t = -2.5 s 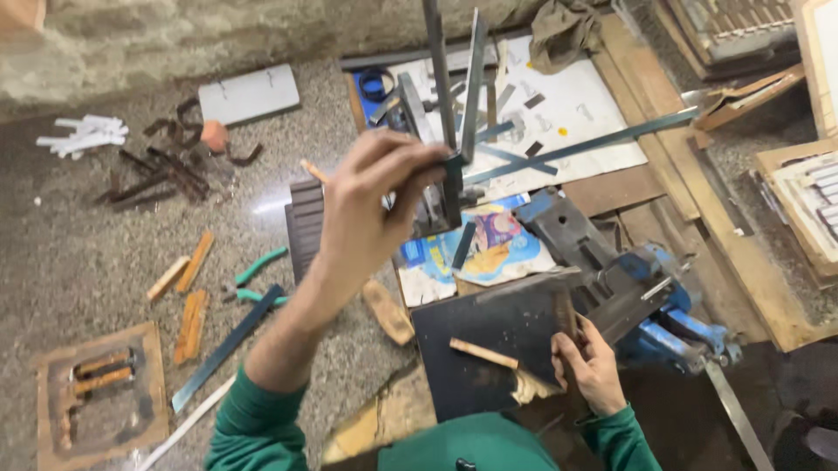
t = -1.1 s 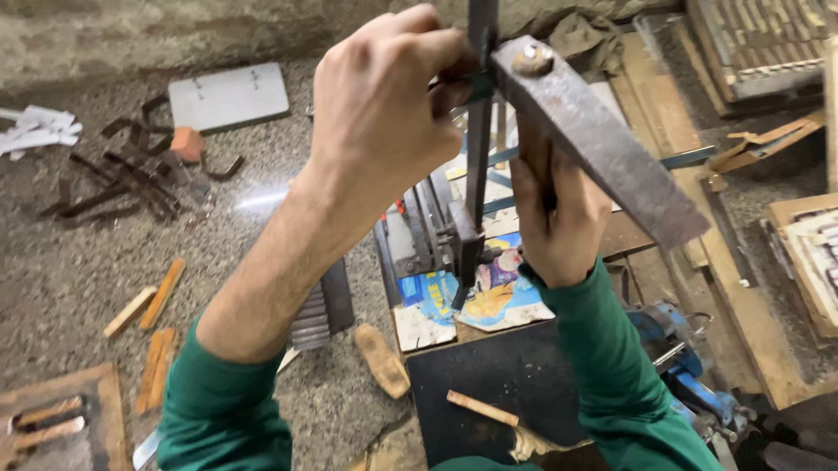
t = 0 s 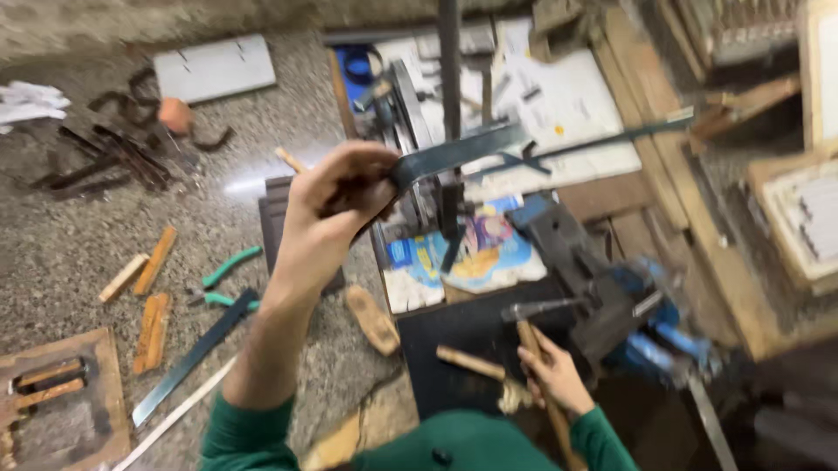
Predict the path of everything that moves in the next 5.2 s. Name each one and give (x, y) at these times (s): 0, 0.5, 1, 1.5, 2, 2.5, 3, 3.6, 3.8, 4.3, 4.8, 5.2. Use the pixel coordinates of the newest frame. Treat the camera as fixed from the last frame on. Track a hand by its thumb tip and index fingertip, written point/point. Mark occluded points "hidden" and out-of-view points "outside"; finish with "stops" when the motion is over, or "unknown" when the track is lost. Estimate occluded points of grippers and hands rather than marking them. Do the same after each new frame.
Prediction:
bent blue steel strip: (439, 157) (385, 362) (413, 333) (494, 348) (494, 350) (541, 362) (552, 365) (482, 351) (438, 349) (505, 394) (561, 296) (576, 250)
small wooden block with writing: (470, 362) (460, 363) (466, 372) (470, 395) (468, 401) (529, 417) (528, 427) (495, 391) (489, 367) stops
long steel lever handle of blue cutter: (712, 428) (712, 428) (712, 428) (712, 428) (712, 428) (712, 428) (712, 428) (712, 428) (712, 428) (712, 428) (688, 464) outside
left hand: (387, 193)/(397, 166) (385, 351)/(378, 332) (406, 370)/(406, 344) (474, 392)/(475, 355) (481, 395)/(479, 361) (516, 399)/(530, 384) (515, 405)/(533, 390) (475, 382)/(475, 364) (447, 372)/(443, 357) (489, 401)/(490, 380) (539, 326)/(552, 307) (565, 267)/(576, 258)
right hand: (521, 351)/(525, 324) (468, 383)/(471, 354) (474, 390)/(470, 362) (490, 429)/(488, 395) (491, 453)/(505, 405) (556, 461)/(568, 434) (553, 464)/(567, 436) (508, 432)/(516, 395) (491, 381)/(497, 358) (537, 405)/(525, 385) (676, 454)/(702, 427) outside

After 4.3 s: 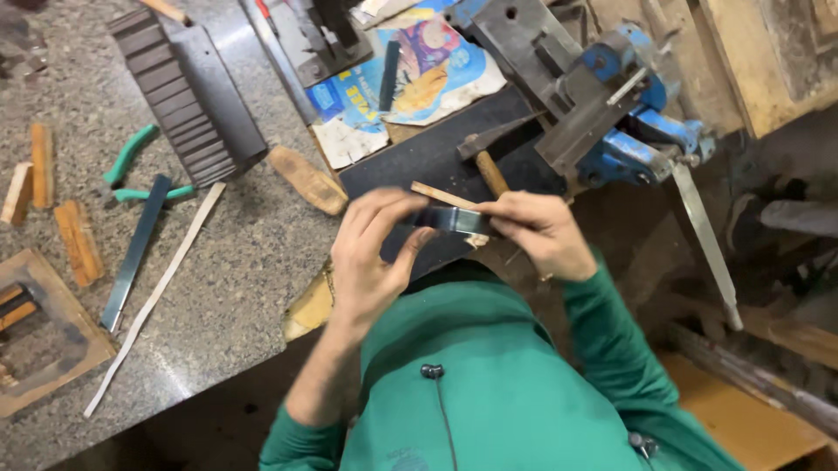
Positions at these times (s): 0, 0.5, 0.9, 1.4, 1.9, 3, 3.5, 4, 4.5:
bent blue steel strip: (448, 218) (514, 85) (548, 17) (532, 35) (527, 32) outside (528, 163) (352, 195) (332, 196)
long steel lever handle of blue cutter: (707, 245) (694, 234) (661, 266) (662, 282) (651, 278) (681, 236) (722, 249) stops
left hand: (426, 230)/(419, 208) (489, 132)/(501, 102) (534, 47)/(547, 28) (515, 57)/(529, 40) (512, 59)/(527, 42) (544, 18)/outside (483, 194)/(520, 173) (363, 224)/(357, 214) (324, 242)/(323, 217)
right hand: (493, 222)/(476, 205) (660, 240)/(694, 208) (681, 299)/(699, 295) (689, 307)/(707, 302) (686, 312)/(704, 305) (693, 267)/(717, 246) (571, 174)/(560, 153) (417, 240)/(413, 227) (451, 216)/(444, 192)

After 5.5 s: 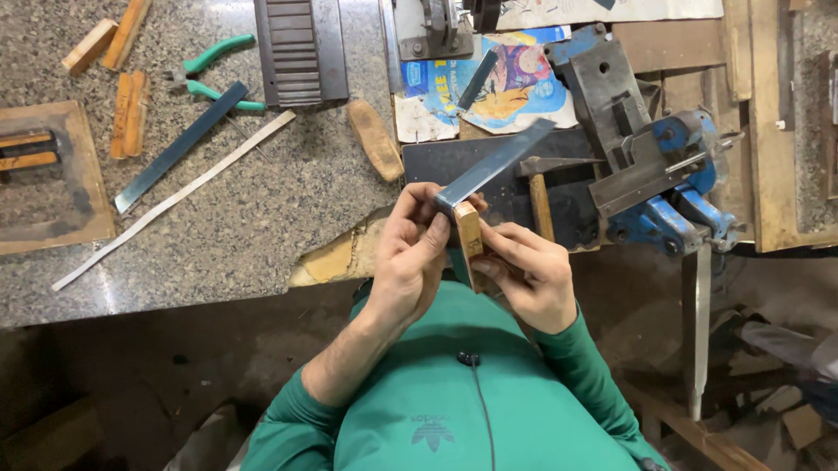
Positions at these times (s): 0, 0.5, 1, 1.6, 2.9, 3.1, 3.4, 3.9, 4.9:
bent blue steel strip: (471, 178) (495, 194) (503, 198) (466, 135) (498, 173) (500, 170) (503, 170) (506, 197) (472, 189)
small wooden block with writing: (471, 243) (472, 253) (474, 254) (456, 210) (477, 245) (483, 244) (486, 245) (492, 244) (470, 242)
left hand: (441, 216)/(446, 197) (457, 235)/(461, 204) (470, 230)/(475, 199) (426, 168)/(448, 154) (432, 199)/(471, 217) (439, 198)/(490, 195) (449, 206)/(478, 178) (476, 229)/(472, 216) (463, 228)/(459, 215)
right hand: (479, 265)/(476, 226) (480, 274)/(481, 244) (481, 270)/(474, 234) (481, 269)/(476, 226) (486, 283)/(501, 259) (491, 282)/(508, 258) (489, 282)/(507, 258) (483, 268)/(496, 221) (471, 272)/(478, 228)

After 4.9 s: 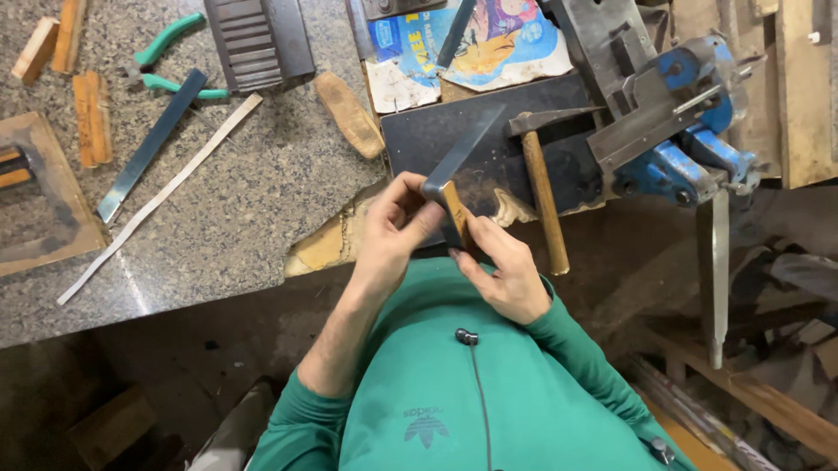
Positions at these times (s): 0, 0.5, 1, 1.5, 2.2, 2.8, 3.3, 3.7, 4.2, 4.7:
bent blue steel strip: (448, 166) (402, 177) (425, 157) (596, 202) (638, 24) (607, 40) (602, 39) (607, 34) (607, 35) (676, 69)
small wooden block with writing: (458, 218) (480, 211) (477, 166) stops
long steel lever handle of blue cutter: (715, 276) (715, 276) (715, 276) (715, 276) (655, 314) (636, 320) (635, 324) (647, 322) (641, 317) (779, 249)
left hand: (442, 210)/(437, 196) (419, 200)/(415, 191) (451, 186)/(442, 175) (558, 212)/(588, 185) (610, 56)/(628, 40) (583, 52)/(607, 42) (583, 57)/(598, 46) (588, 58)/(603, 46) (597, 51)/(611, 39) (631, 73)/(689, 59)
right hand: (455, 256)/(457, 209) (475, 234)/(480, 195) (474, 205)/(467, 179) (629, 191)/(638, 163) (692, 357)/(715, 355) (671, 345)/(687, 346) (674, 353)/(691, 352) (691, 356)/(708, 356) (682, 349)/(701, 345) (725, 189)/(765, 156)

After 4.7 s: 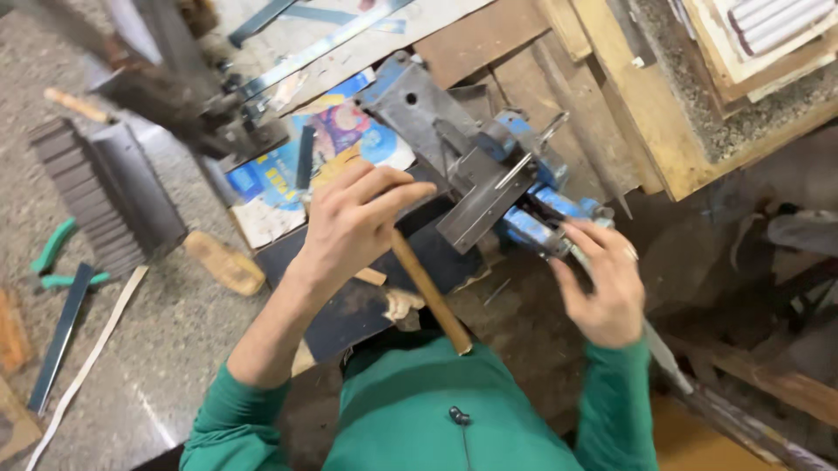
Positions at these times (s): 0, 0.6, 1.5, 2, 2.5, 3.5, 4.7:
bent blue steel strip: (426, 194) (285, 291) (232, 302) (237, 327) (256, 344) (272, 341) (250, 321)
small wooden block with writing: (363, 273) (363, 273) (333, 316) (305, 353) (308, 373) (326, 364) (312, 346)
long steel lever handle of blue cutter: (628, 311) (628, 330) stops
left hand: (390, 204)/(426, 188) (287, 328)/(280, 308) (219, 337)/(224, 313) (220, 367)/(227, 341) (229, 385)/(240, 360) (282, 393)/(268, 352) (234, 370)/(246, 326)
right hand: (555, 262)/(571, 230) (306, 343)/(294, 331) (314, 344)/(299, 307) (293, 388)/(263, 349) (300, 408)/(274, 382) (330, 389)/(304, 362) (338, 404)/(324, 357)

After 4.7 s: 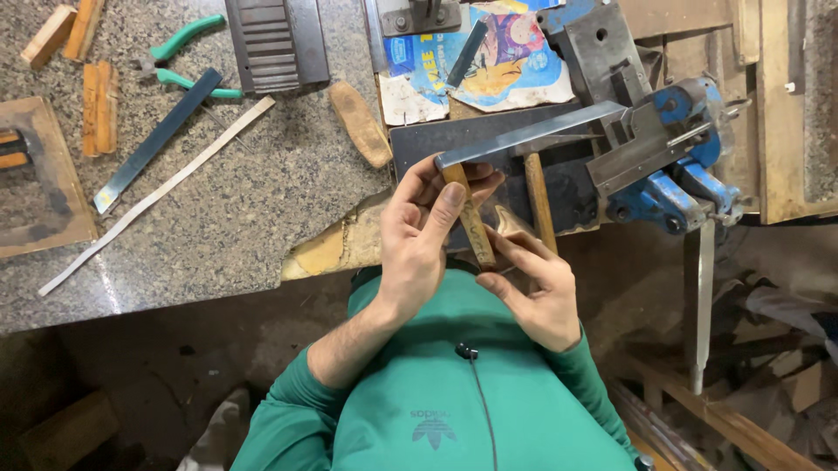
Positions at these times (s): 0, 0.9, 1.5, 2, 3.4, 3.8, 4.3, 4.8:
bent blue steel strip: (490, 147) (485, 162) (499, 175) (510, 187) (612, 53) (605, 60) stops
small wooden block with writing: (470, 216) (481, 225) (490, 230) (504, 248) (486, 173) stops
long steel lever handle of blue cutter: (700, 304) (700, 304) (700, 304) (700, 304) (660, 310) (654, 317) (639, 311) (634, 303)
left hand: (455, 191)/(463, 157) (470, 215)/(470, 190) (485, 227)/(488, 204) (475, 227)/(480, 206) (583, 50)/(601, 46) (572, 52)/(596, 46) (567, 55)/(589, 53) (572, 55)/(591, 53)
right hand: (478, 279)/(486, 227) (487, 264)/(494, 227) (484, 257)/(498, 221) (508, 265)/(526, 233) (681, 365)/(700, 364) (683, 375)/(700, 375) (657, 363)/(675, 362) (646, 353)/(665, 351)

